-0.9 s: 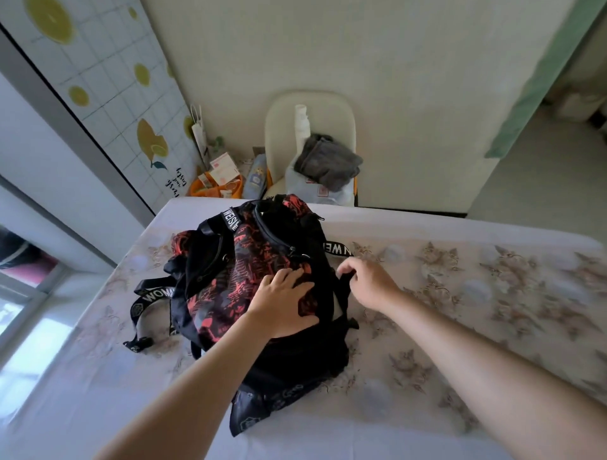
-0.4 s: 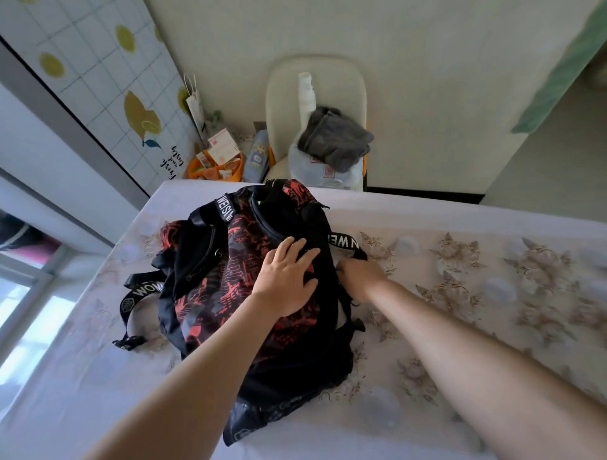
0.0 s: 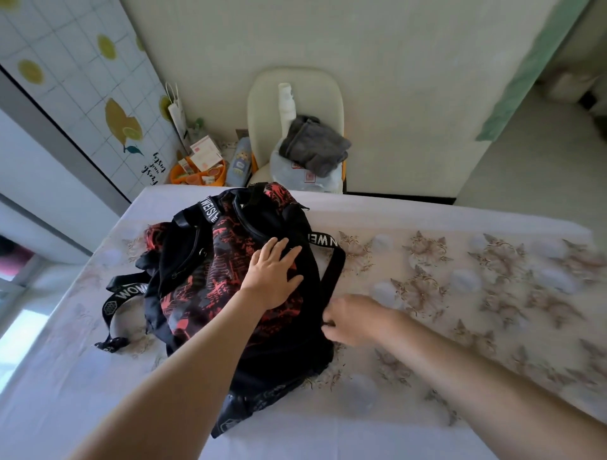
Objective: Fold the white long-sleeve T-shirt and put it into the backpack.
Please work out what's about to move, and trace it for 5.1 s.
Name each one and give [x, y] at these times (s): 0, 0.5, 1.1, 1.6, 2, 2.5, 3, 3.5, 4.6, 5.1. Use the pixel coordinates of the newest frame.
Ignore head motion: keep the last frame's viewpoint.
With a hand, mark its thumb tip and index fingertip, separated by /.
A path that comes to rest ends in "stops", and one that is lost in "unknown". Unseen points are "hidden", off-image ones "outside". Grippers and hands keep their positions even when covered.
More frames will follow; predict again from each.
black and red patterned backpack: [237, 285] [234, 304] [240, 308] [236, 321] [223, 318] [205, 311] [200, 306] [196, 308] [236, 268] [236, 268]
left hand: [301, 273]/[298, 242] [296, 344]/[292, 371] [293, 366]/[288, 340] [207, 394]/[207, 420] [131, 394]/[141, 407] [130, 360]/[140, 371] [132, 333]/[144, 343] [134, 296]/[133, 285] [362, 333]/[356, 309] outside
right hand: [327, 325]/[346, 332] [307, 361]/[325, 372] [320, 349]/[302, 340] [229, 396]/[232, 363] [222, 381]/[233, 363] [174, 382]/[174, 376] [158, 368]/[170, 363] [152, 365]/[164, 371] [383, 346]/[375, 312] outside

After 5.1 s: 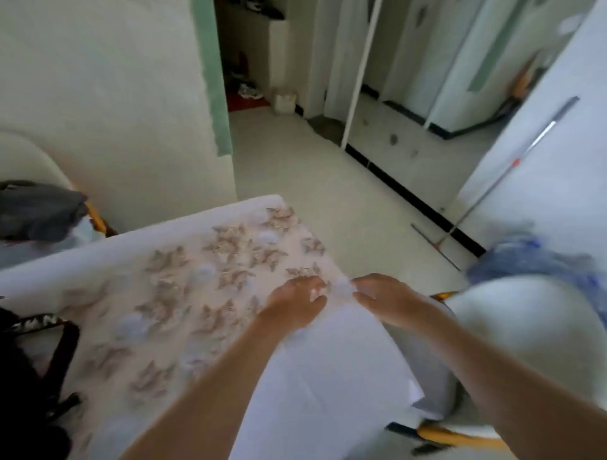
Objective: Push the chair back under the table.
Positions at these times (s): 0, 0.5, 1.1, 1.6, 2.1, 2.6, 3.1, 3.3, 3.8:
white and orange chair with grey seat: [498, 365] [498, 365] [532, 354] [496, 322] [433, 273] [433, 280] [470, 292] [460, 283] [429, 277]
left hand: [324, 295]/[325, 284] [510, 324]/[506, 317] outside/[591, 350] [561, 351]/[532, 313] [468, 293]/[444, 267] [474, 286]/[447, 298] [482, 242]/[478, 243] [498, 237]/[489, 233] [436, 217]/[430, 225]
right hand: [355, 293]/[352, 282] [570, 342]/[563, 329] [596, 351]/[597, 328] [537, 316]/[538, 298] [479, 264]/[478, 243] [466, 285]/[453, 273] [503, 253]/[487, 229] [496, 268]/[482, 250] [447, 243]/[437, 229]

